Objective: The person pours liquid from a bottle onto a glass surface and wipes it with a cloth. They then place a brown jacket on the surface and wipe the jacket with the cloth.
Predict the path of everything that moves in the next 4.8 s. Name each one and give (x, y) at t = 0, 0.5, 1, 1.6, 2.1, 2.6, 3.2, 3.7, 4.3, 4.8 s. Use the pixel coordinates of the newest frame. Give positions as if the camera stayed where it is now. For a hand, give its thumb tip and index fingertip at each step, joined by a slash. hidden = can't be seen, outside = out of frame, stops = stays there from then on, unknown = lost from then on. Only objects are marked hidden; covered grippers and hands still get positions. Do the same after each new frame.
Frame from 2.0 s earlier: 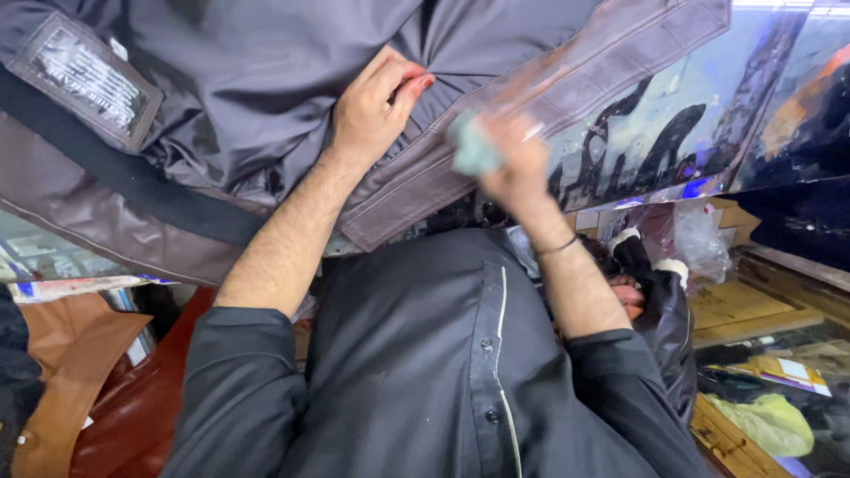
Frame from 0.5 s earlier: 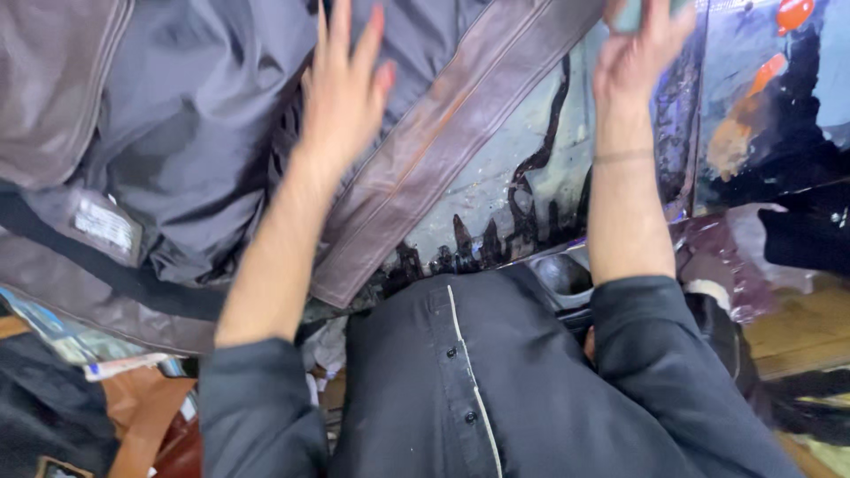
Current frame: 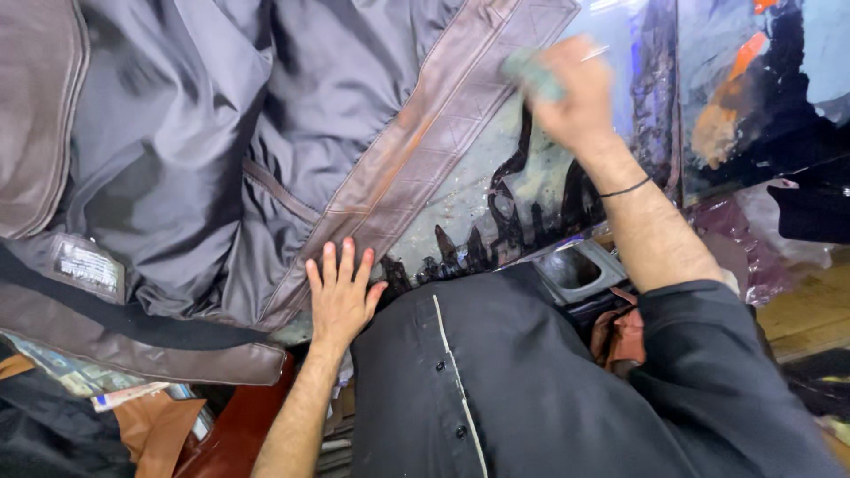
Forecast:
green sponge cloth with orange stain: (534, 74) (594, 35) outside (551, 60) (531, 97) (586, 25) (466, 178) (477, 152) (469, 182) (461, 194)
left hand: (384, 287)/(368, 251) (394, 293)/(385, 261) (398, 290)/(390, 260) (402, 289)/(396, 258) (408, 287)/(401, 256) (414, 287)/(405, 257) (413, 284)/(404, 256) stops

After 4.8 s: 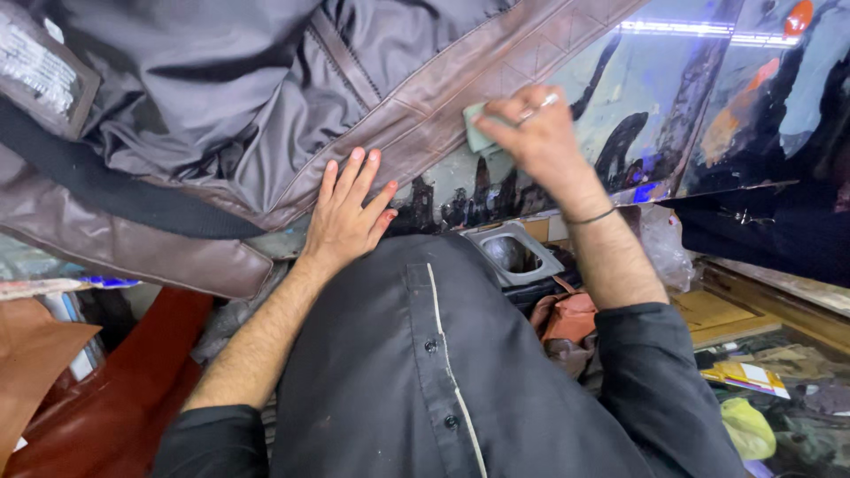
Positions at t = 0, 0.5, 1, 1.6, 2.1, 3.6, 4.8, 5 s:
green sponge cloth with orange stain: (479, 127) outside (532, 97) (422, 153) (452, 117) (485, 119) (486, 125) (380, 176)
left hand: (393, 214)/(393, 183) (389, 214)/(393, 183) (387, 214)/(387, 184) (364, 200)/(356, 161) (344, 199)/(362, 165) (384, 77)/(415, 64) (381, 113)/(386, 53) (372, 103)/(388, 63)
right hand: (534, 83)/(521, 88) (676, 24)/outside (519, 126)/(508, 97) (444, 152)/(442, 130) (434, 139)/(437, 122) (447, 134)/(460, 119) (454, 143)/(463, 127) (409, 169)/(409, 145)

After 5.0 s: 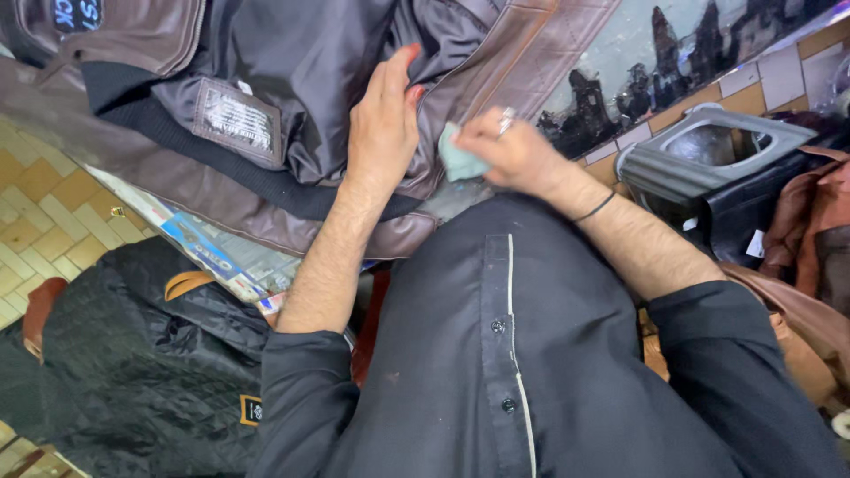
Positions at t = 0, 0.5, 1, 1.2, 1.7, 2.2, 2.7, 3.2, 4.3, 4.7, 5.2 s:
green sponge cloth with orange stain: (460, 153) (444, 127) (534, 31) (485, 94) (523, 66) (470, 178) (519, 138) (498, 171) (525, 87) (618, 44) (498, 153)
left hand: (420, 89)/(412, 46) (418, 85)/(391, 37) (423, 82)/(389, 34) (420, 79)/(389, 34) (421, 76)/(400, 38) (444, 135)/(437, 88) (433, 142)/(431, 94) (437, 144)/(428, 96) (442, 149)/(442, 106) (441, 150)/(442, 105) (445, 146)/(446, 100)
right hand: (489, 133)/(474, 110) (475, 114)/(463, 92) (527, 61)/(524, 36) (531, 70)/(518, 47) (506, 114)/(498, 92) (495, 151)/(472, 144) (530, 154)/(497, 140) (538, 153)/(516, 148) (541, 108)/(529, 85) (613, 70)/(597, 48) (530, 120)/(518, 122)

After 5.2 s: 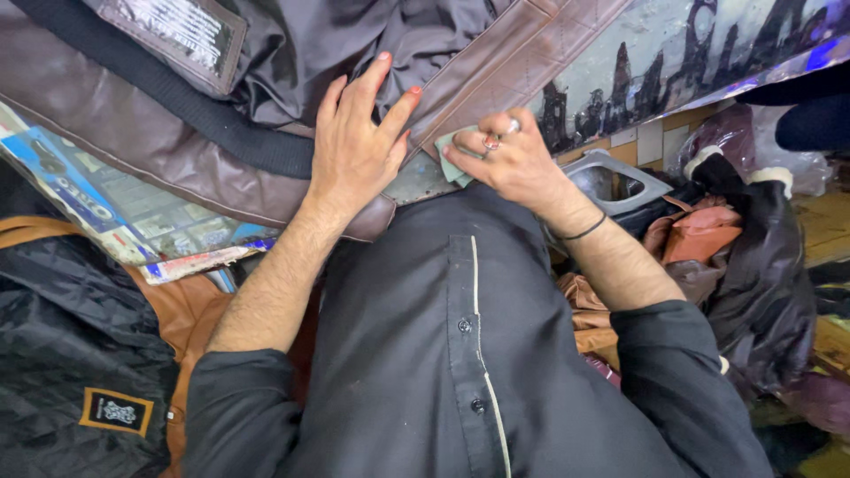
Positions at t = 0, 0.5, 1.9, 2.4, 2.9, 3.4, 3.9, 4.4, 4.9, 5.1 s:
green sponge cloth with orange stain: (456, 155) (484, 150) (660, 26) outside outside (526, 97) (435, 42) outside hidden outside
brown leather jacket: (292, 46) (292, 46) (292, 46) (292, 46) (295, 33) (231, 22) outside outside outside outside
left hand: (402, 138)/(415, 90) (404, 132)/(416, 84) (419, 130)/(432, 86) (432, 162)/(442, 141) (415, 198)/(418, 168) (358, 192)/(356, 185) (100, 126)/(27, 146) outside outside (169, 51)/(128, 43)
right hand: (492, 129)/(481, 129) (525, 115)/(517, 114) (674, 44)/(665, 10) outside outside (536, 95)/(511, 79) (431, 30)/(428, 11) outside unknown

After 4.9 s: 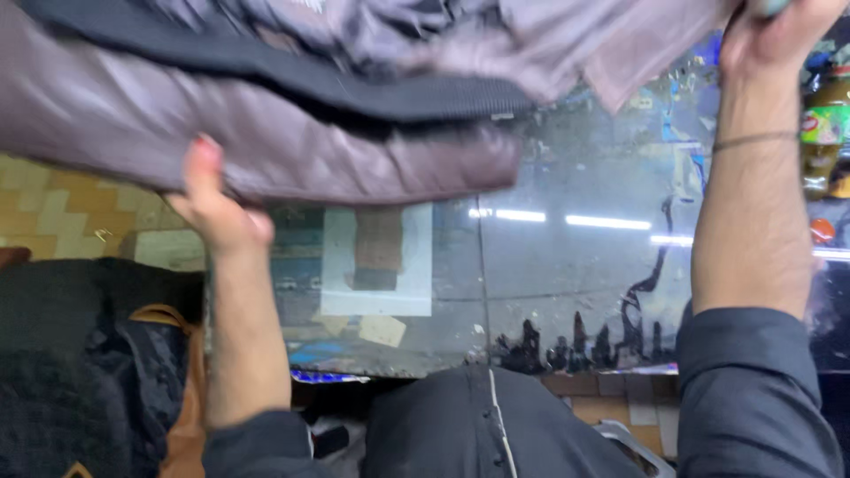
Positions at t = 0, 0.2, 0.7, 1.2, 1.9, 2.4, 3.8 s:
green sponge cloth with orange stain: (766, 7) (711, 105) (707, 204) (624, 172) (655, 186) (648, 185) (556, 193)
brown leather jacket: (319, 46) (398, 120) (423, 169) (419, 185) (408, 185) stops
left hand: (205, 150)/(176, 128) (348, 268)/(318, 250) (419, 345)/(406, 341) (536, 247)/(524, 178) (532, 166)/(523, 162) (542, 174)/(565, 150) (531, 173)/(539, 133)
right hand: outside (709, 94)/(726, 78) (716, 201)/(717, 185) (634, 165)/(628, 153) (666, 185)/(661, 171) (656, 181)/(650, 170) (564, 188)/(574, 183)

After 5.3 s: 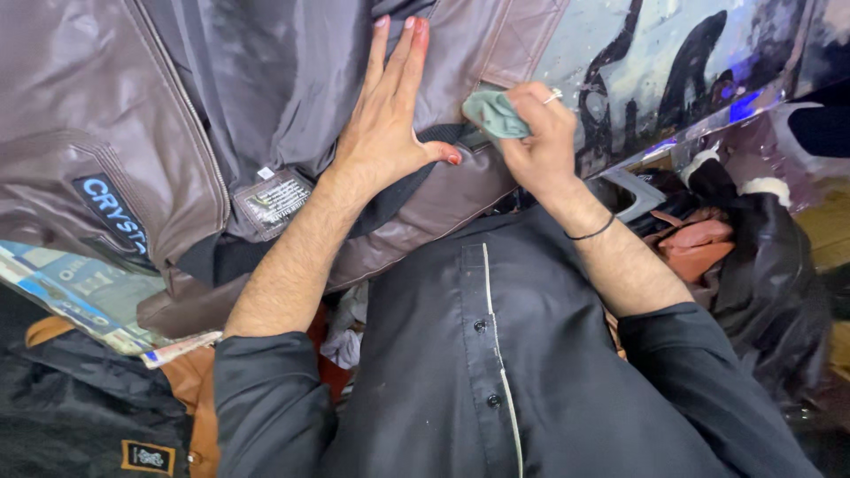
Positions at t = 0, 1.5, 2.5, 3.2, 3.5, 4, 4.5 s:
green sponge cloth with orange stain: (495, 113) (511, 14) (498, 23) (441, 68) (592, 21) (558, 111) (589, 111)
left hand: (456, 168)/(417, 25) (461, 152)/(403, 16) (461, 154)/(392, 13) (465, 151)/(393, 15) (466, 142)/(401, 16) (545, 137)/(499, 52) (566, 158)/(538, 78)
right hand: (508, 115)/(510, 103) (513, 36)/(493, 6) (523, 30)/(495, 7) (468, 42)/(456, 12) (583, 8)/outside (552, 126)/(573, 81) (602, 94)/(597, 82)

